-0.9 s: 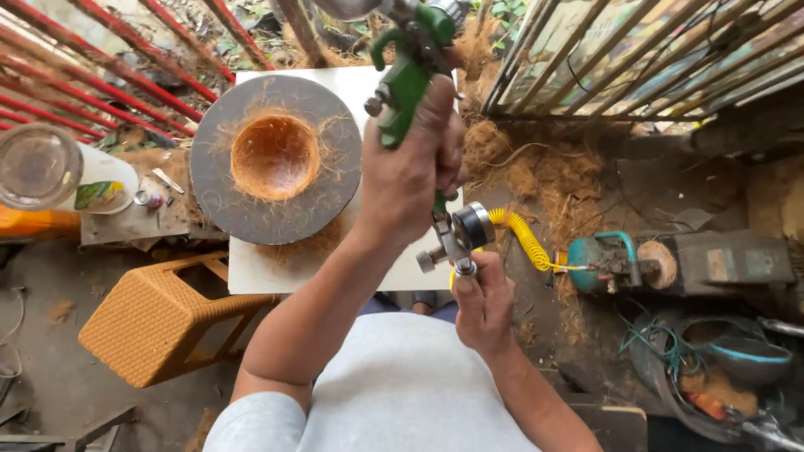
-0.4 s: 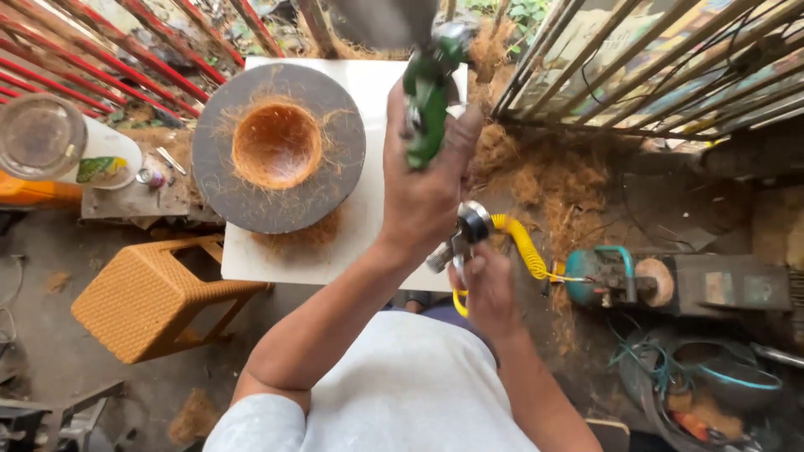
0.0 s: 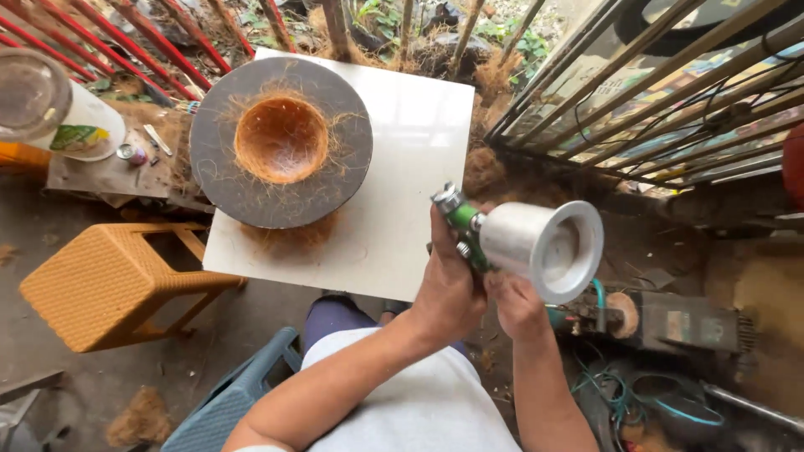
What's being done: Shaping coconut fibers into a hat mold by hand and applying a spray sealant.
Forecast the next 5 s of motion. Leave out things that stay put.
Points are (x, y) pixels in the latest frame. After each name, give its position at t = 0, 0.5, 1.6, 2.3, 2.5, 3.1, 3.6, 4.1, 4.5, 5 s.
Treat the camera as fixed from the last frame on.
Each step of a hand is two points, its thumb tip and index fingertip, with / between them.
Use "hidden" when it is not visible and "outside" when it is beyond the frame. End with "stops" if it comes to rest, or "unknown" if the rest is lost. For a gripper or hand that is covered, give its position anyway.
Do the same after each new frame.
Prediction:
green spray gun with metal cup and yellow hose: (475, 232) (504, 302) (476, 295) (461, 289) (456, 288) (491, 288) (407, 260) (423, 241) (354, 179) (305, 162)
round gray hat mold with coconut fibers: (281, 142) (281, 142) (281, 142) (281, 142) (281, 142) (281, 142) (281, 142) (281, 142) (285, 142) (235, 115)
left hand: (474, 271)/(426, 213) (422, 336)/(435, 295) (399, 288)/(430, 272) (392, 270)/(415, 258) (383, 274)/(407, 258) (373, 276)/(386, 245) (368, 273)/(355, 262) (300, 200)/(296, 200) (238, 185)/(226, 177) (209, 178)/(207, 177)
right hand: (495, 275)/(496, 278) (493, 328)/(475, 289) (484, 327)/(449, 296) (495, 328)/(451, 300) (496, 327)/(450, 300) (498, 314)/(445, 294) (398, 295)/(374, 271) (395, 279)/(401, 251) (344, 196)/(347, 200) (295, 179)/(305, 188)

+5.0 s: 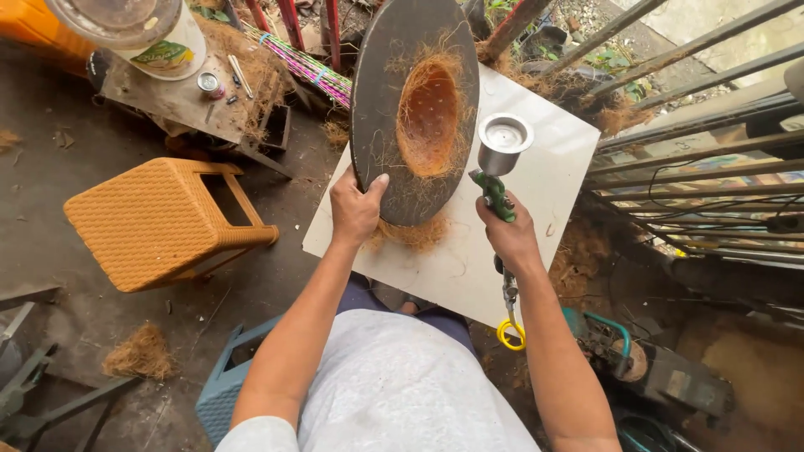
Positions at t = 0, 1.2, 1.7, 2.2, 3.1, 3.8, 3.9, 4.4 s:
green spray gun with metal cup and yellow hose: (494, 191) (499, 210) (501, 214) (436, 191) (288, 183) (374, 161) (418, 157) (733, 191)
round gray hat mold with coconut fibers: (420, 113) (417, 132) (428, 133) (291, 141) (173, 111) (258, 101) (288, 100) (452, 141)
left hand: (384, 178)/(379, 175) (399, 190)/(381, 200) (395, 145)/(391, 139) (330, 223)/(318, 212) (223, 216)/(216, 206) (263, 199)/(254, 184) (286, 193)/(279, 179) (405, 193)/(402, 175)
right hand: (478, 205)/(482, 216) (479, 216)/(476, 224) (481, 221)/(479, 230) (421, 208)/(421, 219) (275, 201)/(288, 220) (356, 172)/(363, 180) (402, 170)/(406, 176) (690, 175)/(679, 191)

